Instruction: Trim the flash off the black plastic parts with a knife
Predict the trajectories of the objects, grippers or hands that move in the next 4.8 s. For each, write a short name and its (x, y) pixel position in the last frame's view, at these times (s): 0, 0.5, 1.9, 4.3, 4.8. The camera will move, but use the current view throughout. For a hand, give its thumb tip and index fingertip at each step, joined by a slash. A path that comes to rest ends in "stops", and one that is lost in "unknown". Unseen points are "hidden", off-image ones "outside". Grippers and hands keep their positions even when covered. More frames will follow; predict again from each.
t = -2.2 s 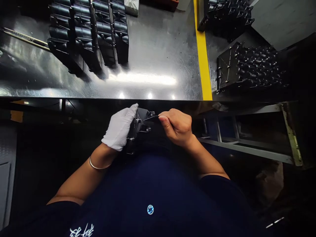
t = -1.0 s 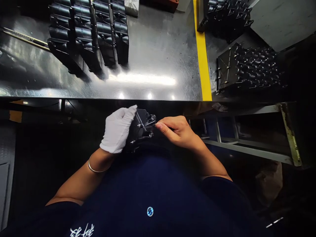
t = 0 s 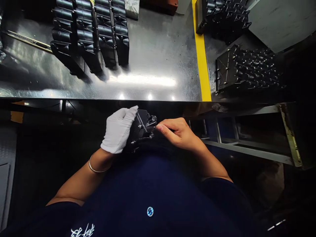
black ribbed plastic housing: (141, 130) (140, 129) (139, 127) (133, 25) (133, 25)
black ribbed plastic housing: (225, 70) (225, 70) (225, 70) (235, 62) (145, 93)
slim metal trimming knife: (157, 126) (158, 124) (160, 129) (216, 87) (167, 78)
right hand: (157, 127)/(158, 134) (152, 137)/(157, 127) (149, 145)/(157, 133) (209, 86)/(209, 89) (164, 78)/(162, 81)

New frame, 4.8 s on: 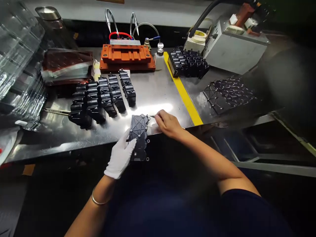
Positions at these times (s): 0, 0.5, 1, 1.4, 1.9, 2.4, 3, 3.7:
slim metal trimming knife: (157, 117) (162, 121) (163, 123) (164, 121) (162, 124) (163, 130) (163, 133) (164, 134)
left hand: (137, 139)/(131, 128) (136, 144)/(129, 134) stops
right hand: (155, 117)/(155, 119) (148, 119)/(152, 121) (151, 120)/(155, 123) (150, 119)/(154, 122) (150, 123)/(154, 126) (149, 131)/(155, 134) stops

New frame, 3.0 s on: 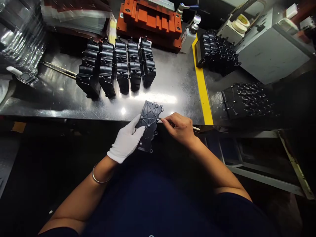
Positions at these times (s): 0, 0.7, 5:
black ribbed plastic housing: (149, 125) (149, 125) (59, 125)
slim metal trimming knife: (176, 124) (176, 124) (165, 134)
left hand: (145, 126)/(139, 115) (146, 126)/(139, 115) (116, 122)/(108, 113)
right hand: (163, 118)/(165, 122) (164, 119)/(166, 123) (166, 133)/(162, 133)

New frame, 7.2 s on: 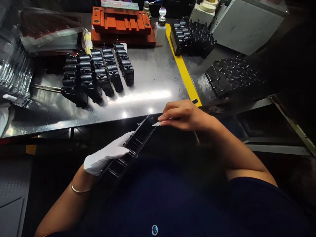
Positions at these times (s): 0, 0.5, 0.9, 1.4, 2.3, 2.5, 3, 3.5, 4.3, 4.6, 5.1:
black ribbed plastic housing: (128, 151) (137, 145) (138, 145) (141, 128) (144, 137) (143, 138) (135, 141) (147, 154) (140, 147) (140, 146) (141, 143)
slim metal trimming knife: (170, 118) (159, 111) (156, 116) (163, 116) (167, 133) (168, 133) (161, 131) (162, 128) (162, 139) (159, 137) (167, 131)
left hand: (132, 148)/(143, 135) (136, 144)/(144, 132) (144, 145)/(144, 127) (141, 134)/(130, 121) (144, 149)/(138, 130) (146, 147)/(135, 132) (135, 145)/(131, 132) (140, 155)/(145, 142) (139, 148)/(141, 138) (140, 142)/(142, 140) (144, 147)/(142, 133)
right hand: (162, 125)/(159, 122) (156, 109)/(153, 114) (153, 118)/(150, 122) (155, 123)/(156, 119) (153, 146)/(169, 136) (151, 144)/(170, 137) (158, 132)/(160, 135) (155, 130)/(157, 133) (152, 159)/(163, 143) (150, 152)/(161, 139) (156, 148)/(159, 139)

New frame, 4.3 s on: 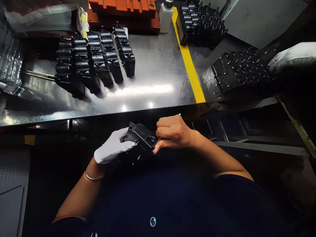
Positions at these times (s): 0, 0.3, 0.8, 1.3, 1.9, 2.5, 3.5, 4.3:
black ribbed plastic housing: (139, 142) (139, 140) (140, 137) (132, 119) (127, 125) (123, 124) (127, 127) (127, 126)
slim metal trimming knife: (163, 135) (160, 132) (169, 126) (162, 122) (154, 118) (154, 120) (162, 137) (161, 126)
left hand: (138, 143)/(140, 132) (139, 137)/(141, 135) (143, 142)/(142, 127) (132, 121)/(131, 114) (128, 121)/(131, 118) (125, 120)/(130, 115) (131, 130)/(134, 115) (131, 121)/(140, 118)
right hand: (152, 155)/(163, 138) (149, 148)/(161, 135) (156, 144)/(159, 134) (157, 119)/(154, 118) (153, 120)/(151, 120) (154, 124)/(155, 125) (153, 155)/(160, 141) (152, 136)/(158, 131)

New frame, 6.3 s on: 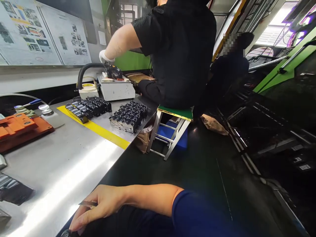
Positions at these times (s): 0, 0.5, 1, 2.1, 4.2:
slim metal trimming knife: (89, 204) (86, 220) (93, 207) (88, 232) (84, 203)
right hand: (73, 236)/(72, 233) (74, 233)/(71, 231) (85, 219)/(92, 216) outside/(95, 229) (73, 220)/(70, 227)

